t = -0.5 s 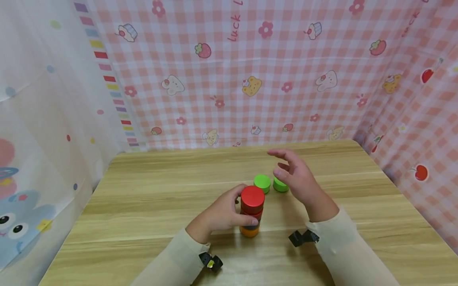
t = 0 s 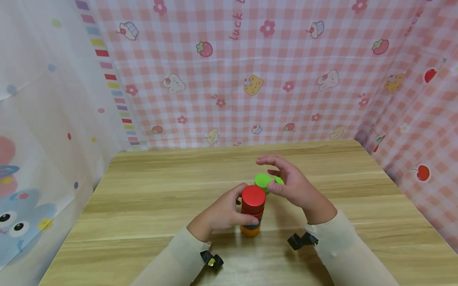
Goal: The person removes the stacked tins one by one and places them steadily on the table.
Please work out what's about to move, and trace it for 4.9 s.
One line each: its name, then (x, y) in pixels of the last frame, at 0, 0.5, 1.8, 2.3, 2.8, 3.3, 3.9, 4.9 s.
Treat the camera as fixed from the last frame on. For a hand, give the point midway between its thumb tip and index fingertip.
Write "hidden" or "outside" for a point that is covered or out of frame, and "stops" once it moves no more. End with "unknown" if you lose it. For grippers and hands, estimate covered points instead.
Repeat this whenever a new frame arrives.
red round tin: (253, 198) (253, 198) (253, 198) (253, 198) (253, 198) (254, 198) (255, 196) (261, 191)
right hand: (259, 170) (255, 175) (250, 186) (248, 190) (248, 194) (247, 196) (249, 195) (255, 188)

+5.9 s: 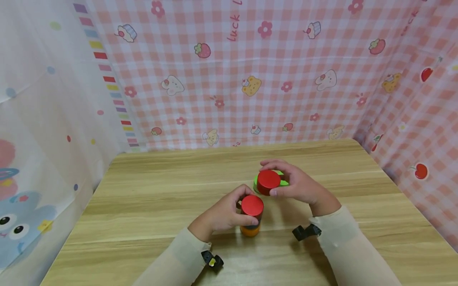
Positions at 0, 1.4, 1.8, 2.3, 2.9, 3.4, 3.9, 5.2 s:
red round tin: (268, 182) (282, 172) (284, 170) (290, 168) (295, 167) (299, 167) (302, 167) (305, 172)
right hand: (262, 180) (275, 168) (278, 167) (283, 165) (288, 164) (292, 163) (295, 163) (297, 169)

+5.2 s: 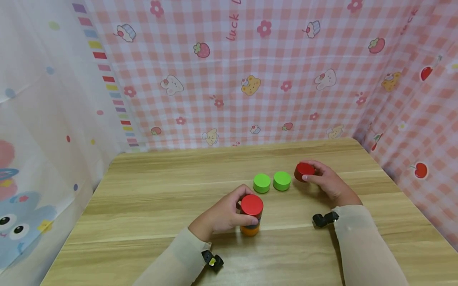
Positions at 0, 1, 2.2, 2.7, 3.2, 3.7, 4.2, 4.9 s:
right hand: (297, 168) (294, 174) (299, 162) (302, 151) (294, 150) (284, 154) (272, 161) (257, 174)

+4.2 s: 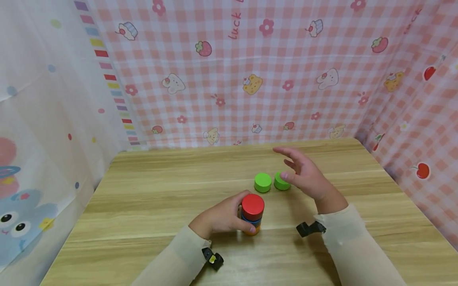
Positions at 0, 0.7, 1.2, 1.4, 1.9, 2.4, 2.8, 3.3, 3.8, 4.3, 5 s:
red round tin: (253, 207) (253, 207) (253, 207) (253, 207) (253, 207) (253, 207) (252, 207) (253, 207) (255, 203) (260, 198) (264, 192)
right hand: (274, 161) (259, 174) (253, 180) (251, 185) (247, 194) (246, 200) (246, 205) (246, 205) (248, 202) (252, 195) (256, 190)

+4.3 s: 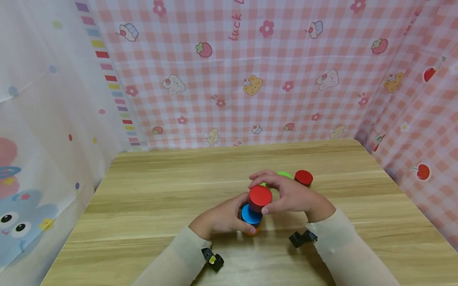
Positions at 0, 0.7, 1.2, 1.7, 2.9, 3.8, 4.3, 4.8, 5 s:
red round tin: (260, 199) (265, 193) (267, 190) (271, 186) (279, 178) (286, 174) (289, 173) (293, 170) (295, 170)
right hand: (253, 196) (256, 191) (259, 187) (263, 183) (272, 176) (278, 171) (281, 169) (285, 167) (287, 166)

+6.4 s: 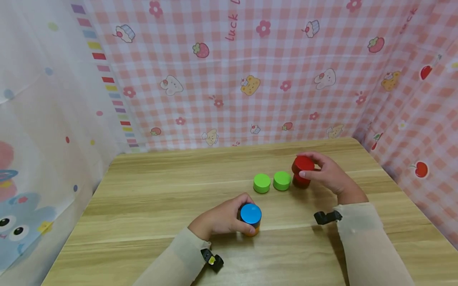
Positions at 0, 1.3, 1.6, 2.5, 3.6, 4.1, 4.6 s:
red round tin: (303, 167) (313, 165) (317, 164) (321, 165) (323, 168) (322, 171) (322, 173)
right hand: (294, 163) (304, 161) (308, 160) (311, 161) (313, 163) (312, 167) (312, 170)

